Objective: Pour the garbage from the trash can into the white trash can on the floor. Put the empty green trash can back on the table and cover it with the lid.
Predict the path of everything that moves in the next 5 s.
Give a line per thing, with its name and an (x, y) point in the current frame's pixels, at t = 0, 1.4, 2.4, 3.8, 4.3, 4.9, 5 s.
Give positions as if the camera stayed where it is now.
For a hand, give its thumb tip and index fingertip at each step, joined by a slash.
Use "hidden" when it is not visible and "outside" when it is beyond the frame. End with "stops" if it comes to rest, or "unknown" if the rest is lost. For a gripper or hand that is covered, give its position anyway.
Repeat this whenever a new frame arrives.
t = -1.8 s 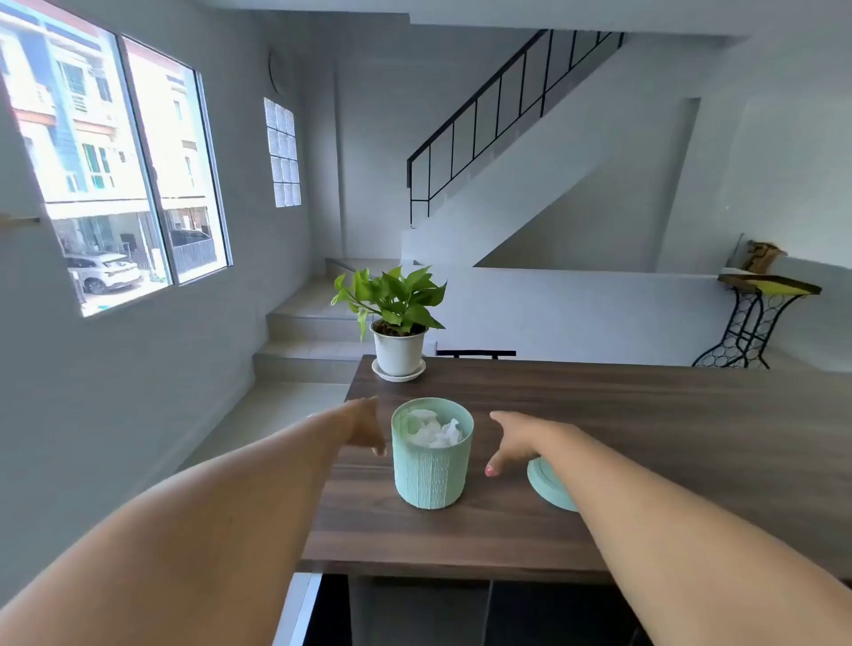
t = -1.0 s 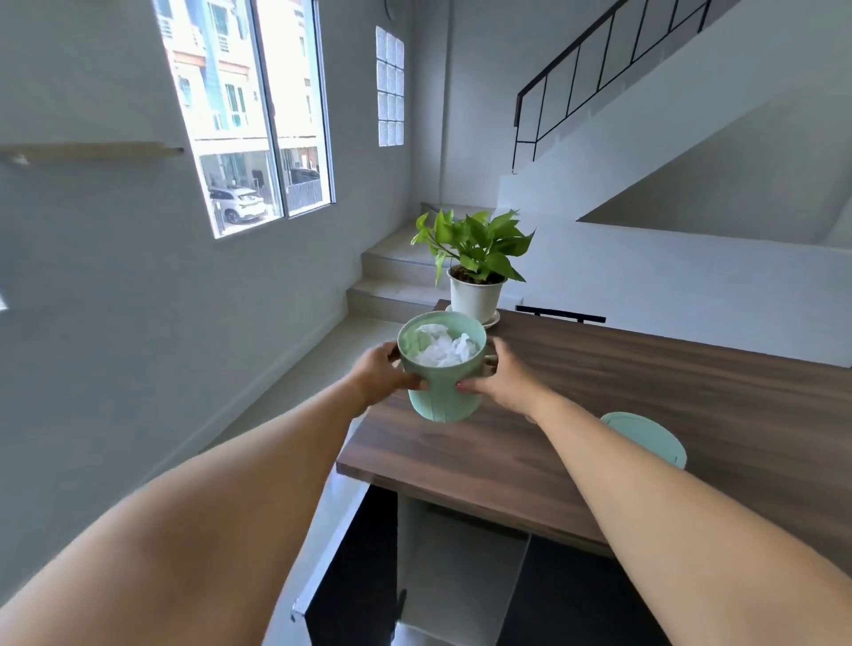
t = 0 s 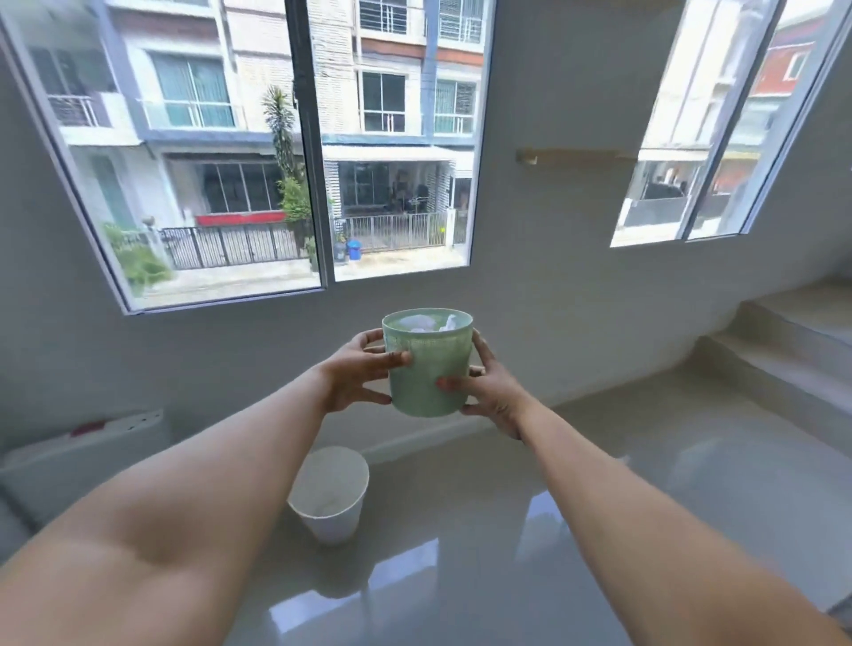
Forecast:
green trash can: (429, 364) (317, 423) (320, 458) (355, 398) (415, 390) (659, 405) (750, 441)
crumpled white paper garbage: (427, 322) hidden (320, 550) (320, 550) hidden hidden hidden
left hand: (413, 361)/(396, 336) (313, 420)/(297, 433) (309, 443)/(315, 460) (346, 416)/(338, 405) (391, 411)/(392, 387) (626, 429)/(628, 384) (712, 468)/(707, 410)
right hand: (437, 385)/(466, 330) (323, 414)/(330, 407) (327, 439)/(329, 459) (366, 413)/(375, 390) (414, 420)/(442, 387) (656, 453)/(716, 412) (745, 495)/(821, 454)

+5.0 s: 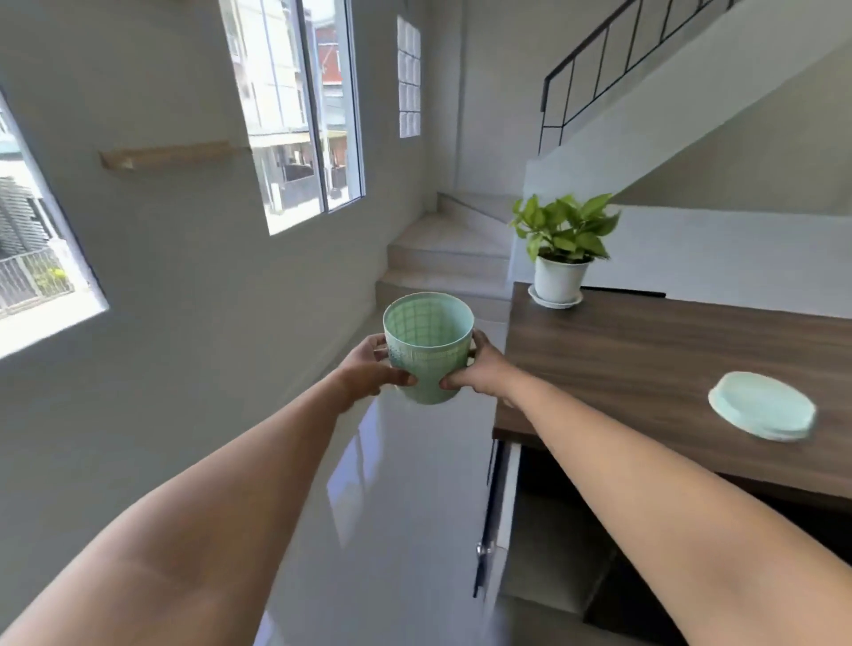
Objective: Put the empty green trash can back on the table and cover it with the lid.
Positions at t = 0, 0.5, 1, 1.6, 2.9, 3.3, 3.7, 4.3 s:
green trash can: (429, 348) (672, 374) (676, 389) (679, 388) (680, 399) (683, 400) (680, 399) (692, 403)
round green lid: (762, 405) (762, 405) (762, 405) (780, 402) (677, 351) (675, 355) (671, 353) (661, 355)
left hand: (418, 381)/(399, 341) (661, 402)/(624, 357) (674, 423)/(638, 373) (689, 432)/(640, 380) (682, 431)/(636, 377) (681, 429)/(637, 377) (678, 430)/(642, 378) (678, 404)/(643, 365)
right hand: (441, 385)/(462, 333) (691, 415)/(694, 375) (709, 430)/(710, 388) (789, 418)/(784, 405) (693, 351)/(690, 314) (673, 358)/(664, 316) (670, 355)/(667, 317) (720, 408)/(721, 368)

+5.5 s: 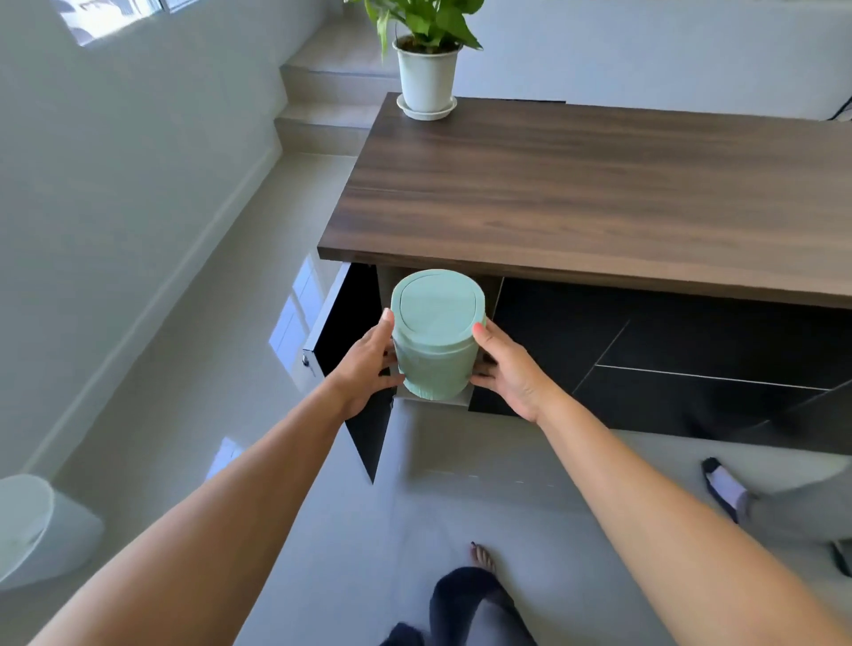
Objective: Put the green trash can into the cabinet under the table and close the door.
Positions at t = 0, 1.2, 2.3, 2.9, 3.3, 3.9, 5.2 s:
green trash can: (437, 357) (436, 394) (442, 385) (434, 359) (434, 359) hidden hidden
round green lid: (437, 306) (436, 372) (442, 364) (434, 349) (434, 349) hidden hidden
black cabinet door: (349, 349) (349, 349) (349, 349) (349, 349) (349, 349) (349, 349) (434, 334)
left hand: (394, 310)/(414, 322) (424, 377)/(423, 376) (431, 375)/(429, 371) (429, 373)/(432, 373) (403, 324)/(413, 322) (285, 368)/(299, 351) (456, 232)/(440, 212)
right hand: (468, 324)/(462, 312) (453, 374)/(450, 375) (449, 373)/(453, 369) (451, 373)/(447, 371) (442, 327)/(431, 327) (362, 325)/(320, 293) (488, 289)/(491, 315)

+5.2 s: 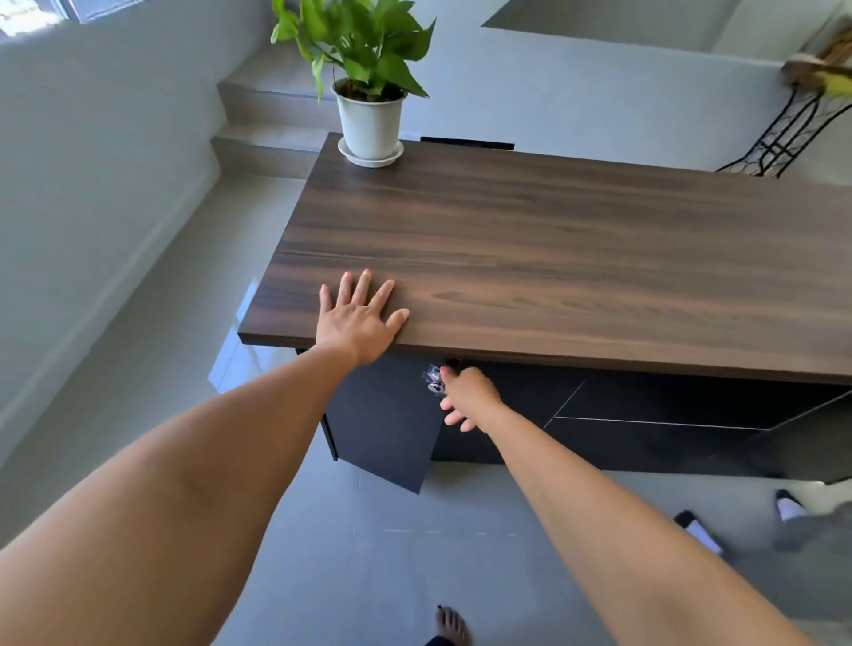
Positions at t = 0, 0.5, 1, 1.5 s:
black cabinet door: (383, 417) (386, 404) (390, 401) (398, 402)
right hand: (443, 367)/(447, 394) (450, 367)/(451, 366) (445, 366)/(445, 369) (464, 376)/(458, 368)

